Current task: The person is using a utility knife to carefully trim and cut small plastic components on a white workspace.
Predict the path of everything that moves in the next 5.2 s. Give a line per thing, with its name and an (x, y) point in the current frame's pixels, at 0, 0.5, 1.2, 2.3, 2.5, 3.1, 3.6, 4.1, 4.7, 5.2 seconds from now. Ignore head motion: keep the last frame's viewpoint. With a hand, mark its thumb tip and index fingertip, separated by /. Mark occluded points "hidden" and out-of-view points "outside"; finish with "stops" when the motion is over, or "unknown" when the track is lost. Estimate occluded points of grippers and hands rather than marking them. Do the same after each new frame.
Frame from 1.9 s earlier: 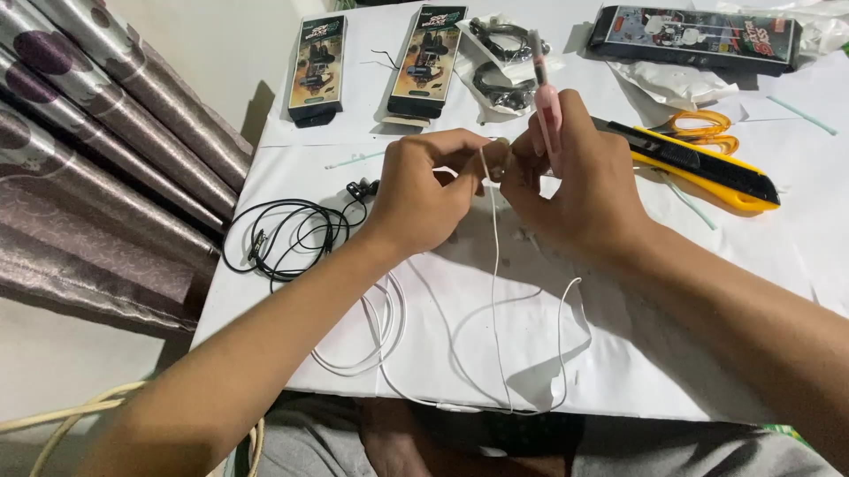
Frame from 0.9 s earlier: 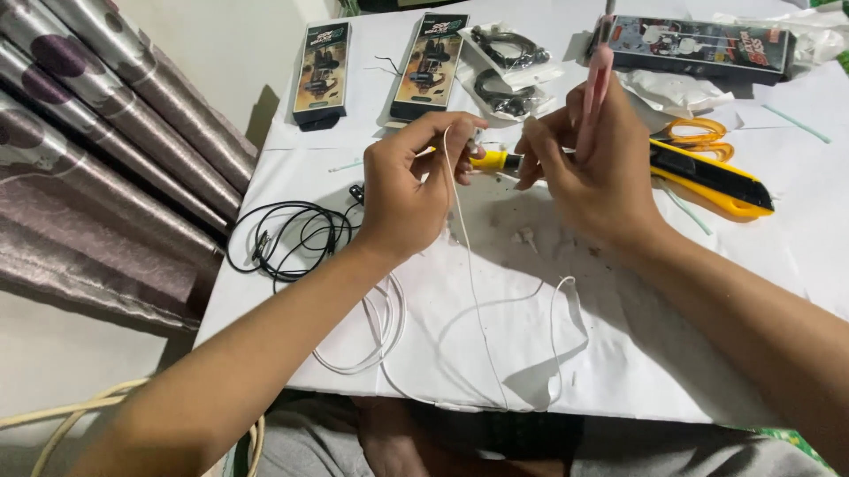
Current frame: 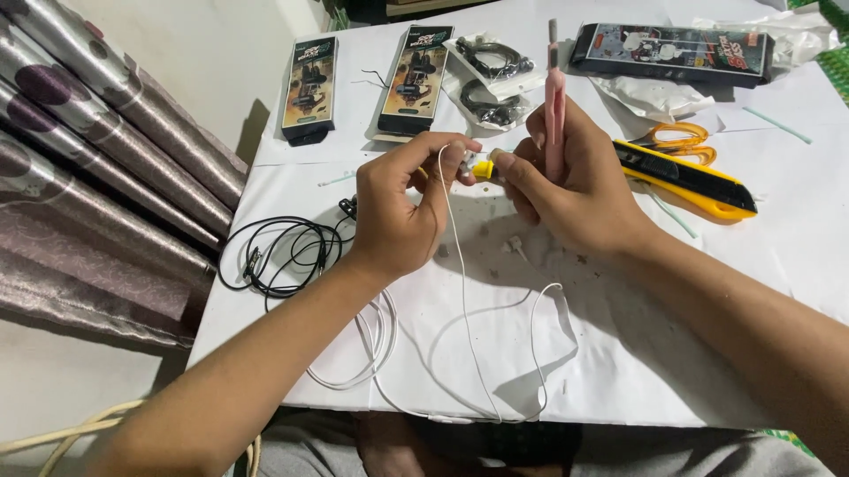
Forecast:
small pink craft knife: (554, 106) (543, 149) (534, 153) (507, 150) (496, 150) (475, 173) (542, 184) (603, 250) stops
yellow and black utility knife: (669, 174) (669, 174) (669, 174) (669, 174) (669, 174) (669, 174) (669, 174) (640, 160) (671, 88) (582, 149)
white wired earphones: (464, 297) (471, 300) (482, 304) (487, 305) (486, 304) (486, 304) (469, 298) (477, 299) (477, 299) (502, 325)
left hand: (462, 149)/(479, 152) (457, 172)/(473, 161) (465, 162)/(472, 183) (475, 159)/(478, 182) (469, 158)/(469, 183) (467, 159)/(470, 176) (474, 156)/(485, 161) (491, 168)/(503, 171) (490, 173)/(497, 167) (491, 178)/(498, 169)
right hand: (500, 163)/(530, 141) (487, 189)/(490, 184) (495, 175)/(489, 180) (491, 168)/(495, 196) (492, 164)/(493, 189) (493, 158)/(487, 178) (545, 203)/(575, 218) (623, 184)/(664, 126) (658, 117)/(693, 81) (559, 171)/(572, 132)

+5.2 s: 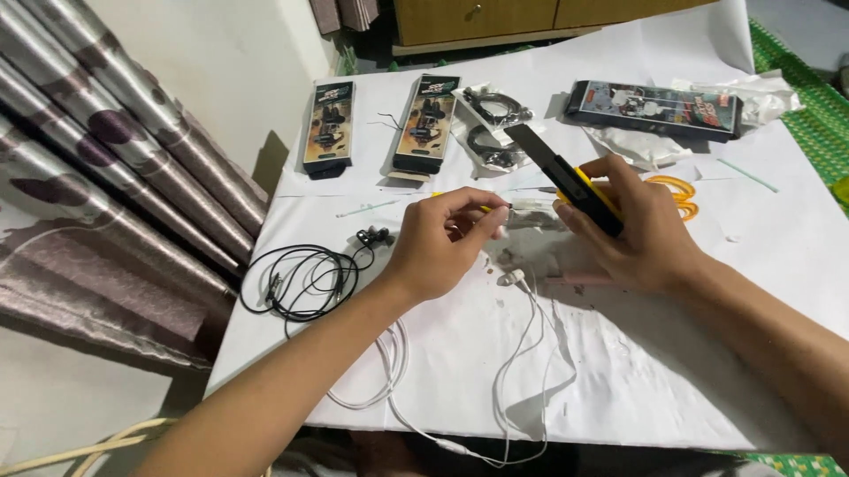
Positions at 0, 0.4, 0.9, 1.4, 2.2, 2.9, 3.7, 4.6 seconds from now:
yellow and black utility knife: (584, 196) (593, 176) (596, 186) (598, 193) (571, 226) (565, 231) (582, 207) (591, 221)
white wired earphones: (511, 355) (508, 358) (509, 361) (522, 358) (498, 341) (497, 342) (491, 349) (508, 345)
left hand: (502, 219)/(508, 211) (517, 274)/(524, 245) (516, 260)/(517, 245) (503, 258)/(515, 234) (490, 215)/(477, 163) (494, 224)/(491, 194) (529, 266)/(539, 236) (523, 244)/(527, 209)
right hand: (563, 214)/(574, 180) (577, 194)/(585, 172) (581, 198)/(586, 186) (579, 204)/(589, 206) (559, 243)/(570, 264) (554, 241)/(558, 255) (545, 262)/(568, 240) (577, 203)/(572, 237)

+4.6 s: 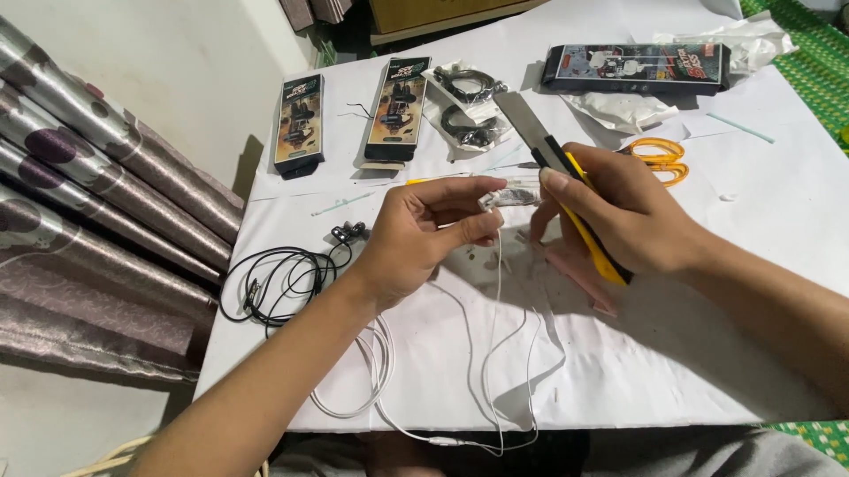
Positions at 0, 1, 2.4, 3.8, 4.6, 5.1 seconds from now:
yellow and black utility knife: (566, 191) (565, 242) (565, 250) stops
left hand: (498, 223)/(501, 185) (491, 236)/(500, 201) (492, 239)/(498, 217) (486, 233)/(494, 205) (490, 237)/(495, 209) (490, 240)/(497, 214)
right hand: (548, 173)/(548, 210) (528, 232)/(553, 272) (528, 238)/(554, 286) (528, 235)/(546, 280) (526, 235)/(542, 281) (523, 239)/(537, 284)

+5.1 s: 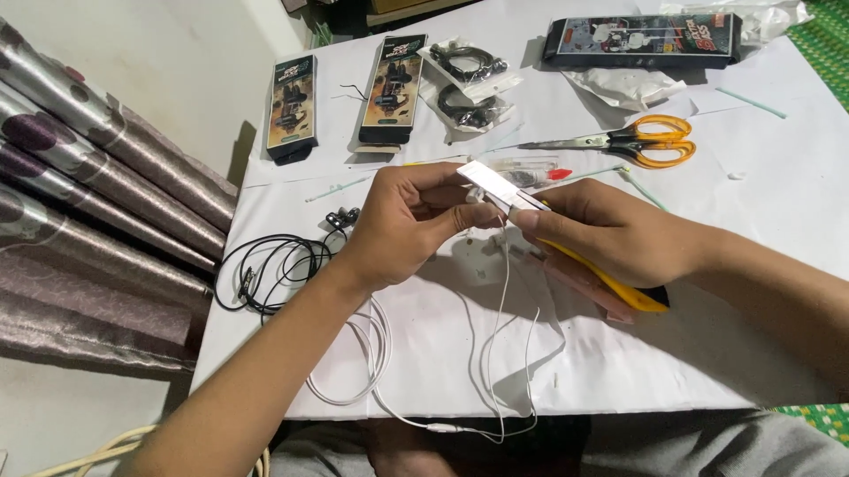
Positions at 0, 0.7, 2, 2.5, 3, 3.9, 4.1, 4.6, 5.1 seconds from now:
left hand: (489, 221)/(495, 193) (491, 225)/(499, 207) (488, 221)/(498, 200) (487, 220)/(497, 201) (491, 219)/(498, 202) (491, 218)/(500, 215) (491, 222)/(497, 224) (492, 228)/(510, 205) (491, 214)/(502, 186)
right hand: (523, 220)/(539, 267) (530, 221)/(550, 269) (526, 222)/(548, 267) (522, 220)/(563, 267) (524, 218)/(556, 266) (524, 223)/(550, 271) (523, 228)/(557, 274) (523, 236)/(551, 276) (531, 204)/(555, 254)

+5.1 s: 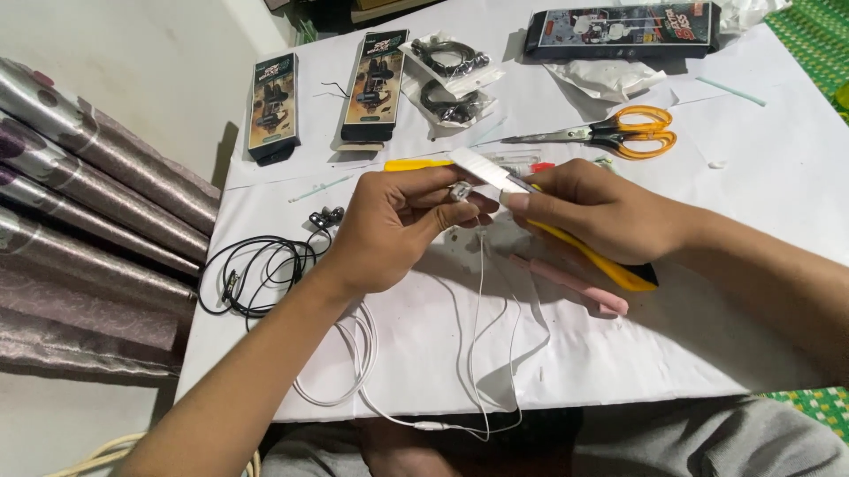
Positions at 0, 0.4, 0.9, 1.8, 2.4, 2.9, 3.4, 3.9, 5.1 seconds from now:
yellow and black utility knife: (556, 223) (549, 212) (548, 213) (557, 211) (550, 220) (549, 214) (552, 214) (567, 181) (558, 191)
white wired earphones: (475, 321) (471, 319) (471, 322) (452, 310) (423, 319) (454, 315) (444, 326) (453, 330) (453, 318)
left hand: (473, 209)/(484, 179) (480, 215)/(496, 179) (486, 215)/(505, 188) (462, 178)/(496, 185) (441, 157)/(472, 186) (433, 214)/(463, 154) (463, 218)/(469, 193) (497, 251)/(498, 220) (488, 203)/(488, 168)
right hand: (513, 197)/(539, 246) (495, 202)/(521, 227) (492, 201)/(517, 229) (516, 175)/(517, 221) (509, 178)/(515, 229) (505, 199)/(511, 228) (506, 194)/(512, 225) (532, 133)/(531, 170) (533, 129)/(500, 160)

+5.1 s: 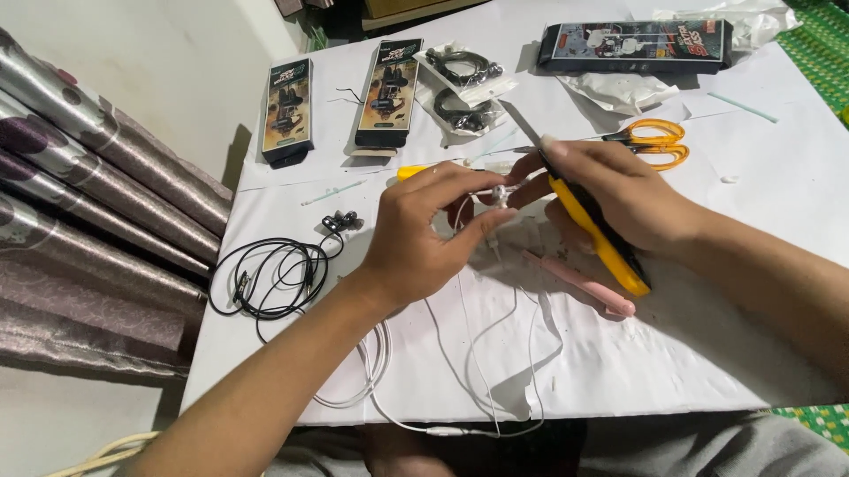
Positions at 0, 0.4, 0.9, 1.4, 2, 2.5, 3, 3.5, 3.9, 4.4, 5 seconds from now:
yellow and black utility knife: (576, 203) (607, 222) (600, 228) (600, 229) (600, 235) (599, 234) stops
left hand: (507, 212)/(508, 177) (496, 220)/(497, 182) (495, 219)/(498, 177) (494, 216)/(501, 177) (494, 216)/(501, 177) (494, 212)/(501, 175) (494, 211)/(501, 173) (494, 211)/(501, 172) (493, 210)/(502, 173) (493, 206)/(502, 172) (476, 195)/(492, 171)
right hand: (555, 140)/(518, 170) (557, 191)/(544, 219) (550, 203)/(545, 233) (550, 206)/(537, 240) (543, 206)/(561, 255) (537, 208)/(561, 255) (538, 207)/(551, 255) (538, 202)/(557, 250) (542, 198)/(555, 246) (541, 196)/(554, 243) (539, 201)/(548, 247)

